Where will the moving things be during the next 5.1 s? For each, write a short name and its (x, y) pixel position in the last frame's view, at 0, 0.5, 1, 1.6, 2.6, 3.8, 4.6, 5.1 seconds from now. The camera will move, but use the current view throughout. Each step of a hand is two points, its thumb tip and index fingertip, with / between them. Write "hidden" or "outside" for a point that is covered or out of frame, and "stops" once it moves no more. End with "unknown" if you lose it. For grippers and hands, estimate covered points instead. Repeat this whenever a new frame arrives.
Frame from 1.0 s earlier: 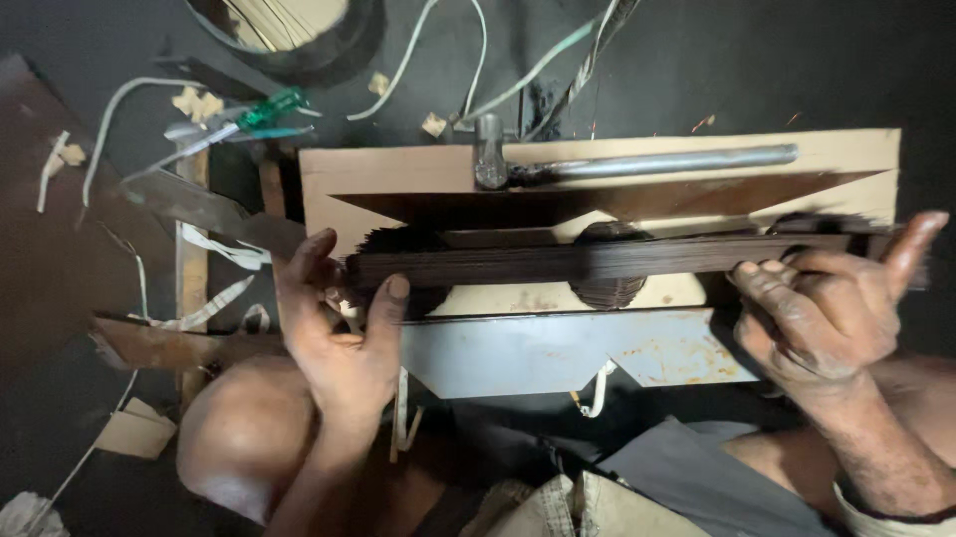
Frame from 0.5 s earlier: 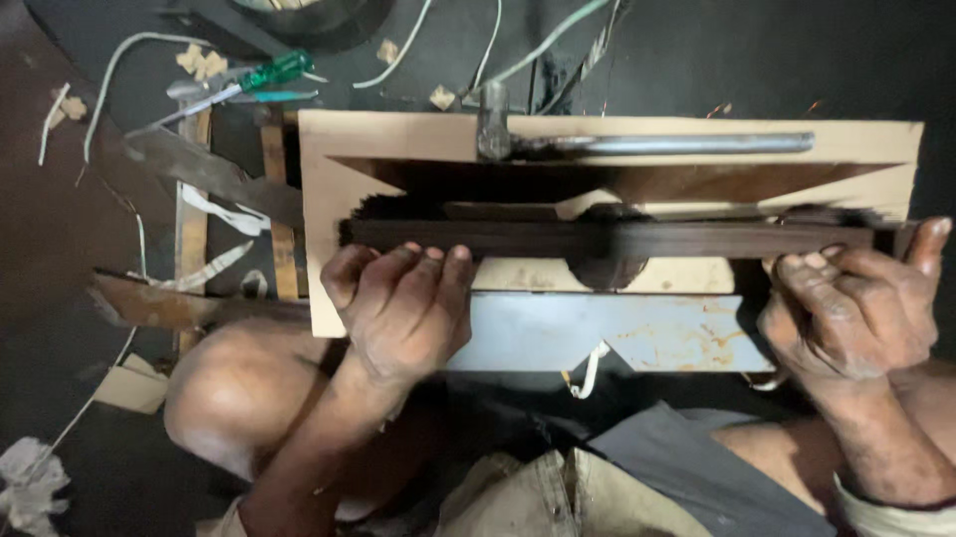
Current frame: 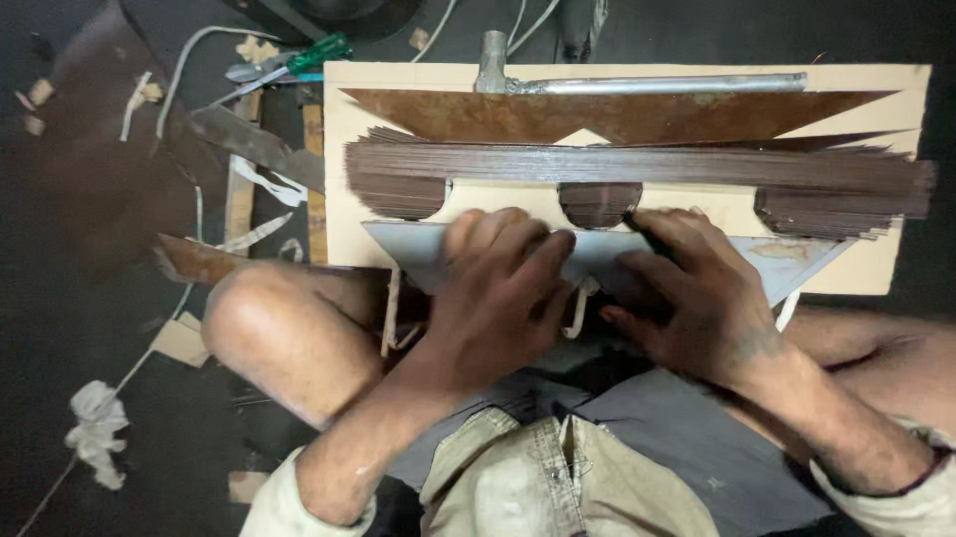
grey notched steel lamination sheet: (595, 254) (587, 256) (609, 263) (640, 238) (736, 190) (731, 172) (610, 201) (608, 207)
left hand: (553, 279)/(561, 229) (554, 300)/(556, 230) (578, 314)/(592, 245) (609, 275)/(636, 227) (823, 216)/(914, 146) (826, 212)/(937, 156) (563, 190)/(588, 152) (561, 190)/(593, 168)
right hand: (623, 307)/(636, 255) (606, 301)/(621, 258) (627, 327)/(652, 273) (807, 297)/(826, 276) (848, 240)/(885, 228) outside (792, 247)/(807, 235) (789, 239)/(804, 227)

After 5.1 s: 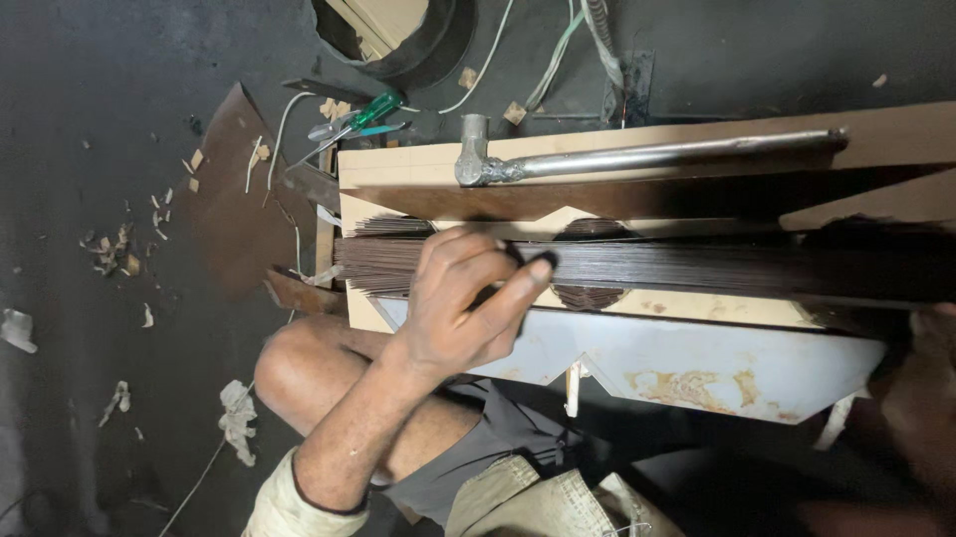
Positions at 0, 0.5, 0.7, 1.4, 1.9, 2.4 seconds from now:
grey notched steel lamination sheet: (586, 337) (586, 337) (586, 337) (586, 337) (581, 338) (556, 348)
left hand: (527, 280)/(545, 267) (502, 279)/(512, 271) (499, 280)/(515, 268) (543, 398)/(547, 318) (549, 392)/(551, 313) (546, 412)/(526, 319)
right hand: (855, 316)/(875, 303) (849, 309)/(862, 296) (855, 307)/(866, 293) (628, 378)/(634, 333) (637, 381)/(640, 317) (613, 388)/(609, 328)

